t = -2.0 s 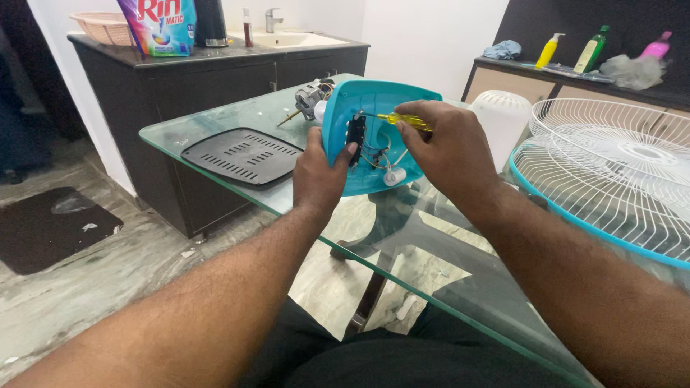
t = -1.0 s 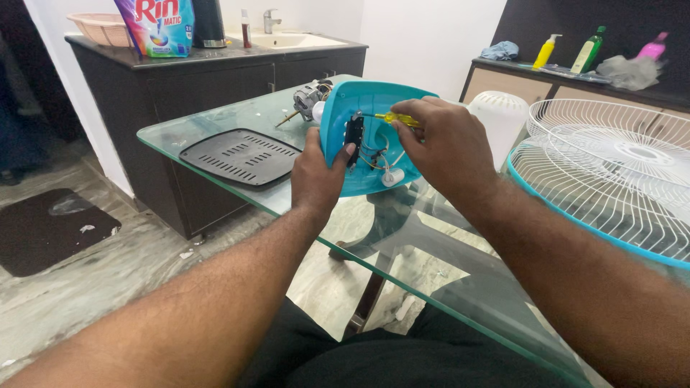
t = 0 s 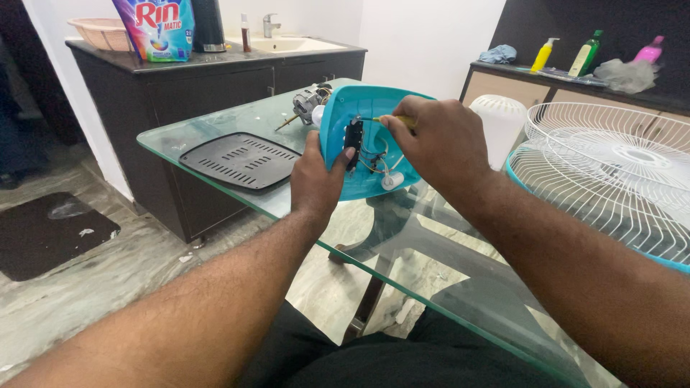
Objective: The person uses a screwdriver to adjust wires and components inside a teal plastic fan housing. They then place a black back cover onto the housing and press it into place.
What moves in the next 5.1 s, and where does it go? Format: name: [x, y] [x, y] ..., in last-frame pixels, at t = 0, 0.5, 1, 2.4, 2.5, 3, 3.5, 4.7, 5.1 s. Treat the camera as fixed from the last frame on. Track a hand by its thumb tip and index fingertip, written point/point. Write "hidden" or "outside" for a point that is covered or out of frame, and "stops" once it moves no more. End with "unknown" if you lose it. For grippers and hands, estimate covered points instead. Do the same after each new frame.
right hand: [382, 121]/[396, 122] [383, 125]/[397, 119] [390, 124]/[395, 107] [393, 124]/[400, 122] [396, 119]/[405, 134] [393, 125]/[403, 111] [387, 124]/[398, 121] [389, 138]/[401, 122] [386, 126]/[398, 124]

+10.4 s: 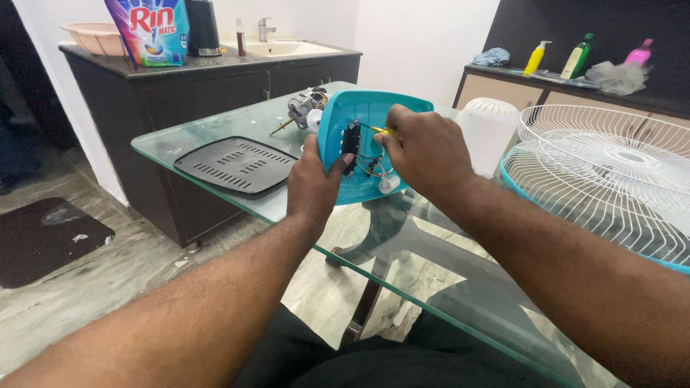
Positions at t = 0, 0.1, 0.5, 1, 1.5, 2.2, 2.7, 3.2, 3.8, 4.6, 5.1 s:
yellow-handled screwdriver: [385, 131] [380, 131] [380, 130] [383, 127] [379, 127] [378, 126] [377, 128] [388, 133] [377, 129] [381, 134] [419, 169]
right hand: [378, 135]/[395, 135] [379, 132]/[394, 139] [380, 129]/[393, 136] [376, 130]/[389, 132] [380, 123]/[390, 130] [381, 137]/[384, 131] [377, 130]/[382, 135] [381, 126]/[382, 130] [374, 129]/[374, 129] [386, 126]/[368, 138] [408, 161]/[404, 164]

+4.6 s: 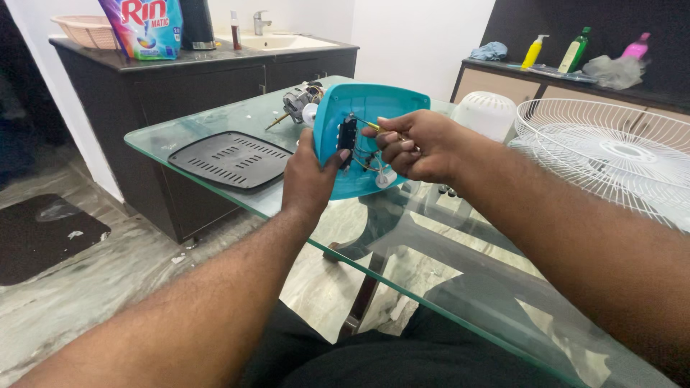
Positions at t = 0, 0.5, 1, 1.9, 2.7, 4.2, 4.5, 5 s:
yellow-handled screwdriver: [379, 128] [417, 164] [496, 189] [492, 189] [431, 191] [371, 173] stops
right hand: [385, 120]/[367, 132] [406, 155]/[402, 159] [483, 200]/[486, 201] [483, 195]/[489, 189] [415, 198]/[417, 197] [354, 177]/[354, 173] stops

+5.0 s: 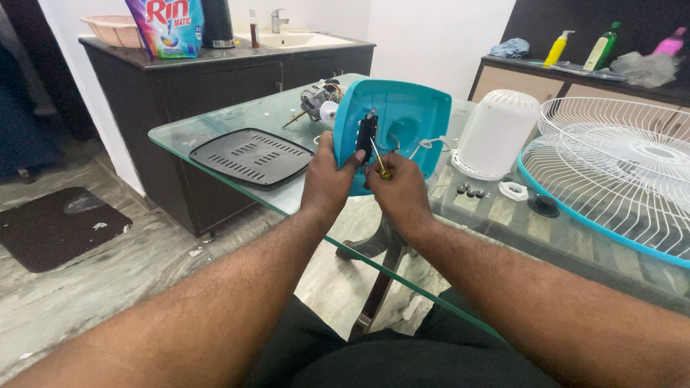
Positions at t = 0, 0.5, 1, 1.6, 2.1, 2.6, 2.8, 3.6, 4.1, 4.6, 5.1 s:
yellow-handled screwdriver: [385, 171] [384, 167] [380, 170] [382, 171] [379, 174] [380, 173] [380, 173] [381, 171] [379, 174] [386, 190] [385, 186]
right hand: [368, 172]/[370, 174] [368, 167]/[367, 178] [365, 168]/[362, 183] [362, 164]/[362, 178] [361, 172]/[369, 179] [362, 163]/[363, 183] [361, 169]/[369, 178] [362, 165]/[369, 171] [363, 179]/[372, 171] [391, 192]/[383, 192] [389, 189]/[381, 187]

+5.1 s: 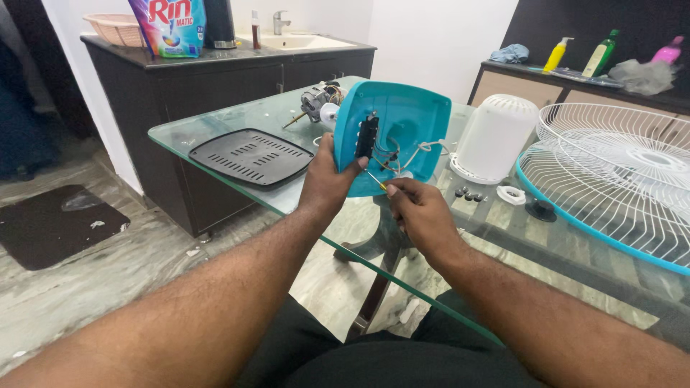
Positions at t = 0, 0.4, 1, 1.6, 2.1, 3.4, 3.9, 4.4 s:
left hand: [365, 159]/[349, 145] [365, 161]/[348, 147] [365, 164]/[347, 146] [362, 163]/[343, 144] [363, 164]/[346, 145] [367, 175]/[345, 148] stops
right hand: [390, 190]/[381, 189] [387, 189]/[382, 188] [392, 191]/[392, 182] [394, 181]/[399, 196] [393, 184]/[399, 186] [396, 190]/[400, 194] [381, 201]/[392, 191] [391, 193]/[400, 197]

